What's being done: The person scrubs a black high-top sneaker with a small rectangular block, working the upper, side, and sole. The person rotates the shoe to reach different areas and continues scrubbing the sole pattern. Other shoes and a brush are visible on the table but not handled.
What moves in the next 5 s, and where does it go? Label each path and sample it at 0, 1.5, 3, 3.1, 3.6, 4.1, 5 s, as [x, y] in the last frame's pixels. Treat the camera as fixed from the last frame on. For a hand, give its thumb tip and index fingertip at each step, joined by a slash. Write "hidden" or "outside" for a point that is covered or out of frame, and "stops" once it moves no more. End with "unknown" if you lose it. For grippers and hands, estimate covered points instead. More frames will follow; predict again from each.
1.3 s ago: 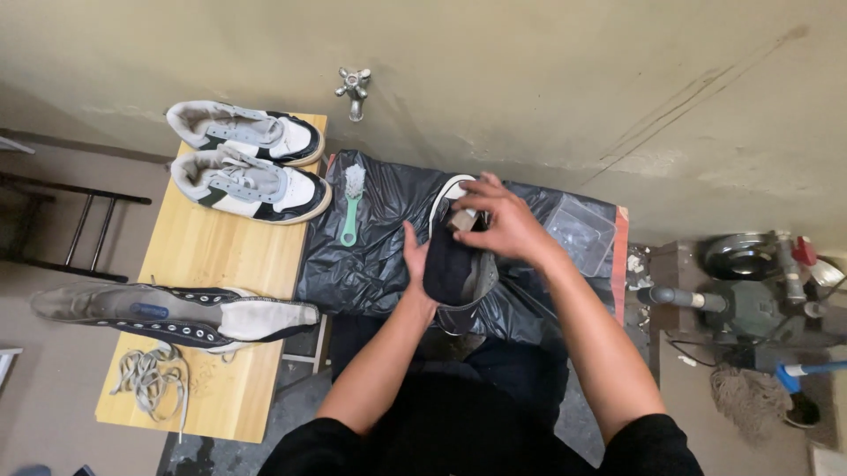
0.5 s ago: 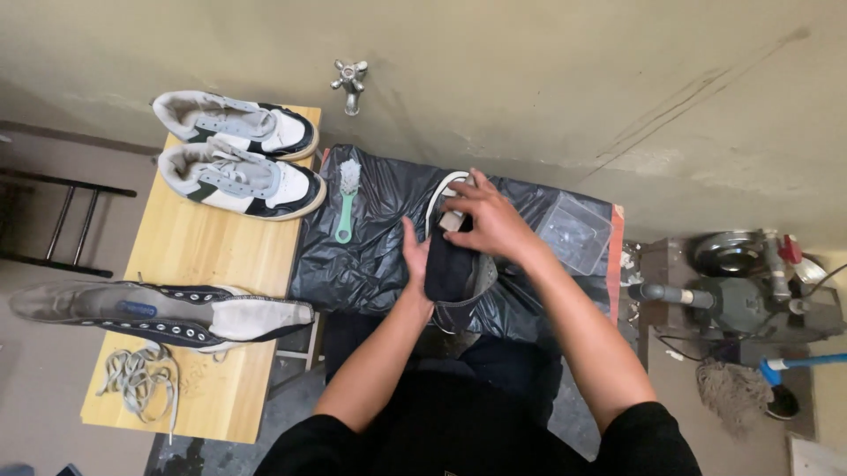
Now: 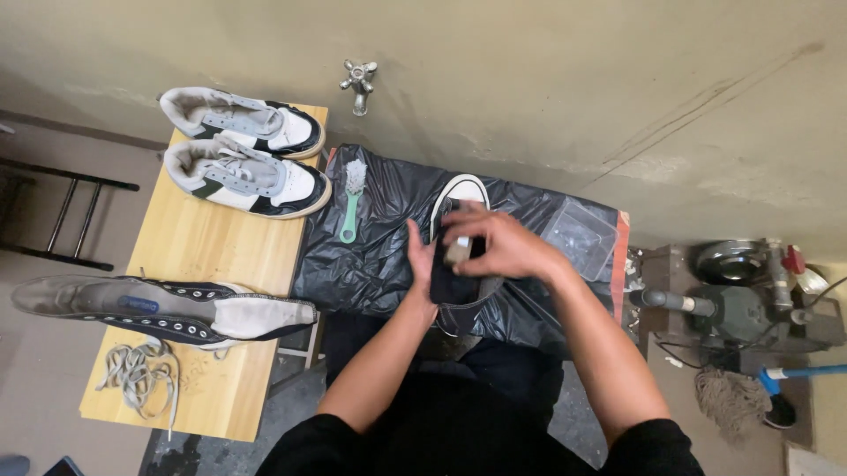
small wooden block brush: [459, 246] [457, 262] [465, 223] [465, 197] [463, 249] [469, 240] [469, 249]
right hand: [456, 271]/[443, 243] [454, 295]/[440, 267] [460, 250]/[450, 222] [461, 223]/[452, 196] [465, 279]/[448, 249] stops

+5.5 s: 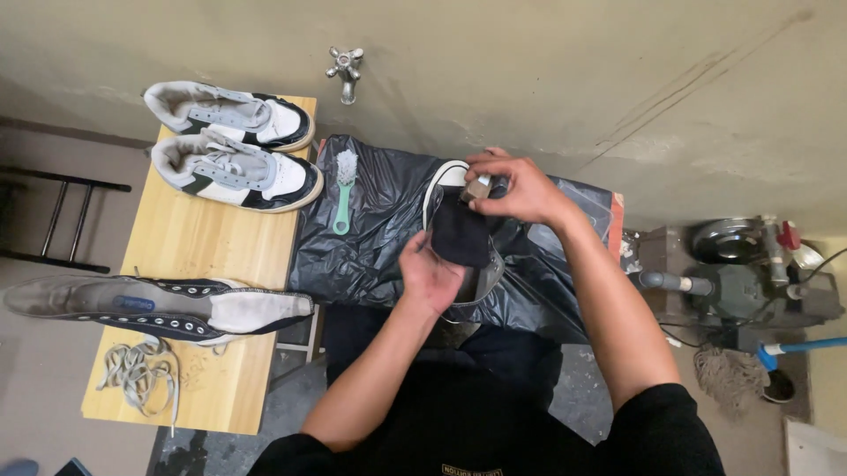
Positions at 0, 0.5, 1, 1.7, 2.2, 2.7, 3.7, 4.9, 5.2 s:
small wooden block brush: [480, 186] [468, 230] [485, 245] [483, 255] [522, 225] [526, 228] [501, 276] [455, 259] [450, 211]
left hand: [424, 228]/[442, 220] [422, 221]/[456, 209] [415, 226]/[458, 211] [412, 226]/[460, 212] [455, 252]/[480, 250] [451, 247]/[476, 250] [460, 264]/[477, 262] [401, 220]/[456, 221] [398, 221]/[452, 214]
right hand: [472, 207]/[467, 177] [461, 251]/[451, 225] [483, 267]/[469, 238] [481, 277]/[469, 248] [550, 202]/[515, 208] [576, 203]/[511, 219] [487, 276]/[477, 272] [463, 273]/[445, 249] [455, 223]/[443, 196]

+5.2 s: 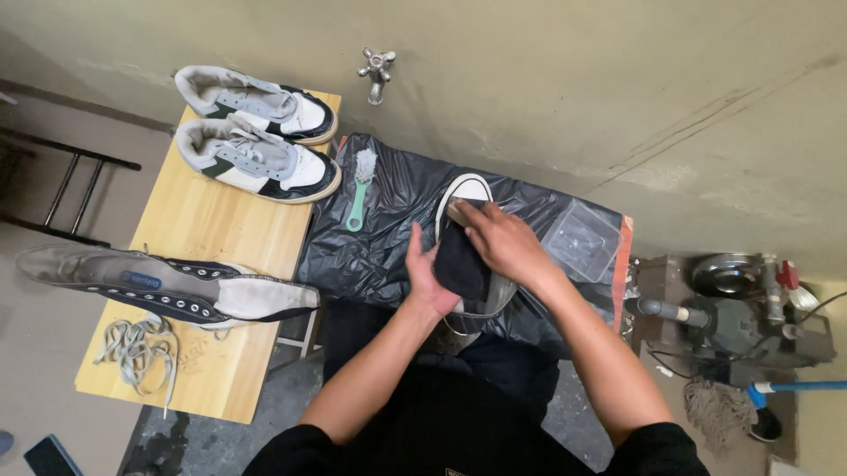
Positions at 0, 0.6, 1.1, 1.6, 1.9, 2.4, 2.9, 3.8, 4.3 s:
small wooden block brush: [464, 218] [480, 202] [463, 269] [464, 238] [473, 236] [462, 248] [466, 213] [450, 233] [466, 200]
right hand: [468, 230]/[458, 203] [479, 212]/[475, 183] [464, 283]/[461, 258] [460, 254]/[463, 229] [478, 237]/[473, 220] [455, 263]/[460, 238] [462, 224]/[465, 202] [460, 249]/[446, 220] [466, 215]/[462, 186]

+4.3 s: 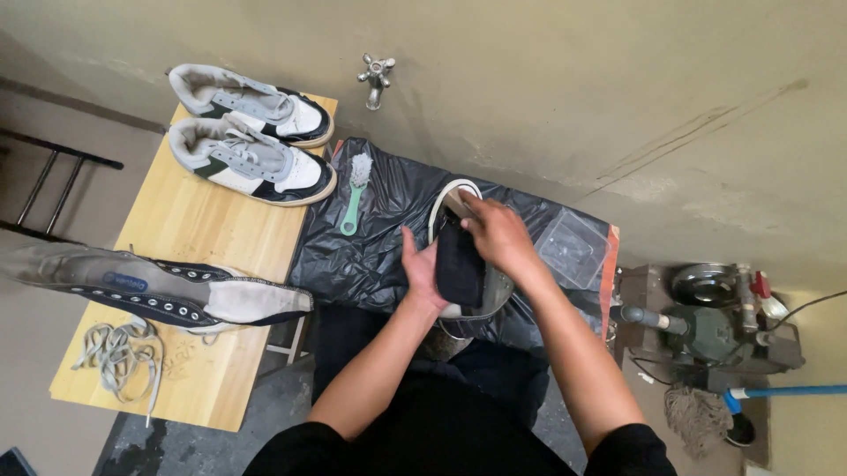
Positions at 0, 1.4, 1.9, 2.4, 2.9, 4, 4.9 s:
black high-top sneaker: [462, 259] [470, 253] [460, 249] [465, 250] [457, 259] [424, 261] [421, 259]
small wooden block brush: [462, 208] [571, 239] [567, 244] [587, 260] [532, 324] [469, 235] [486, 214]
left hand: [403, 228]/[460, 219] [429, 145]/[440, 145] [455, 178]/[442, 172] [470, 201]/[462, 208] [473, 234]/[473, 235] [443, 222]/[448, 218] [450, 217]/[443, 222]
right hand: [462, 222]/[458, 194] [569, 253]/[577, 232] [568, 260]/[573, 237] [591, 273]/[621, 245] [544, 322]/[540, 298] [470, 256]/[471, 227] [484, 221]/[487, 189]

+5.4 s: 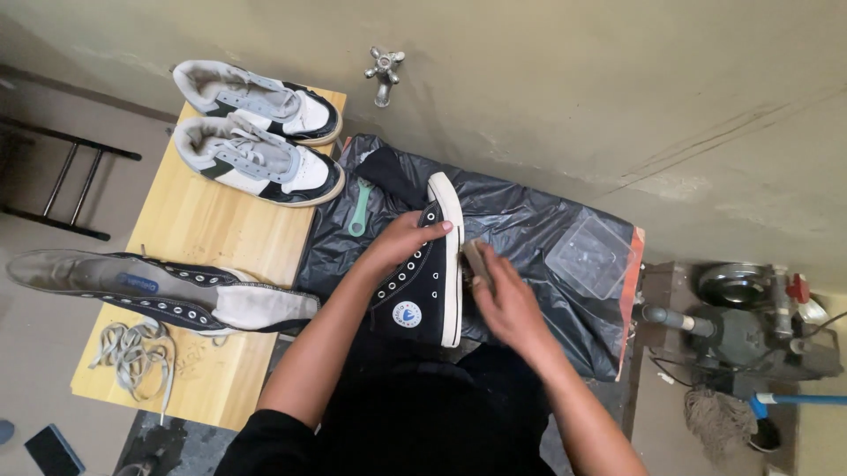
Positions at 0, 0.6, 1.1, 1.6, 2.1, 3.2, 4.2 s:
black high-top sneaker: [426, 268] [437, 261] [431, 254] stops
small wooden block brush: [476, 266] [469, 224] [471, 243] [434, 154] [465, 232] [438, 183] [428, 161]
left hand: [456, 225]/[446, 228] [468, 277]/[435, 219] [475, 323]/[445, 255] [461, 324]/[439, 254] [467, 302]/[444, 249] [461, 309]/[441, 247] [456, 309]/[433, 247]
right hand: [477, 283]/[479, 243] [463, 252]/[454, 218] [463, 269]/[457, 235] [429, 165]/[425, 142] [460, 254]/[460, 217] [433, 206]/[423, 175] [425, 170]/[420, 151]

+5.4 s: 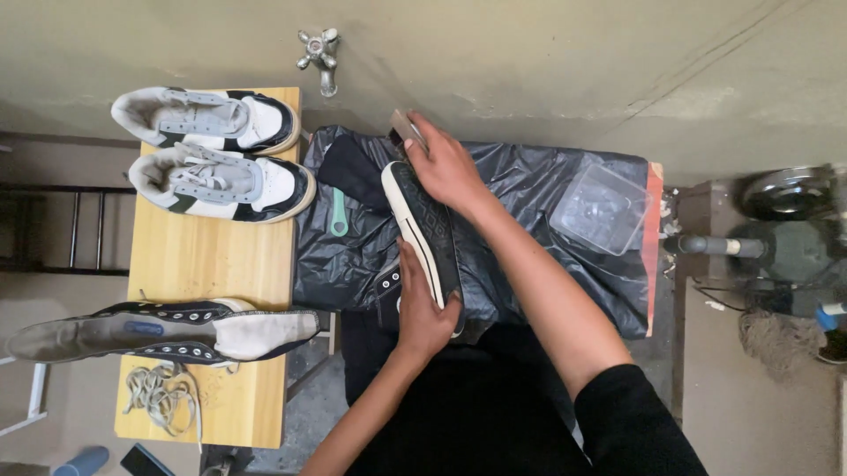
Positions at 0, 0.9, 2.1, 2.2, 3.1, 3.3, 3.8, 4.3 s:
black high-top sneaker: [421, 246] [424, 252] [419, 279] [417, 278] [420, 278] [424, 275] [418, 279] [426, 272]
small wooden block brush: [408, 134] [613, 198] [593, 208] [514, 234] [457, 182] [409, 306] [423, 224] [398, 347]
left hand: [454, 295]/[402, 240] [453, 326]/[436, 279] [418, 365]/[358, 296] [420, 357]/[355, 301] [424, 351]/[371, 302] [428, 350]/[376, 303] [426, 351]/[373, 304] [429, 358]/[375, 307]
right hand: [409, 141]/[409, 112] [603, 217]/[622, 191] [594, 228]/[607, 176] [518, 258]/[515, 213] [453, 198]/[445, 172] [404, 327]/[395, 313] [420, 243]/[408, 224] [412, 358]/[383, 353]

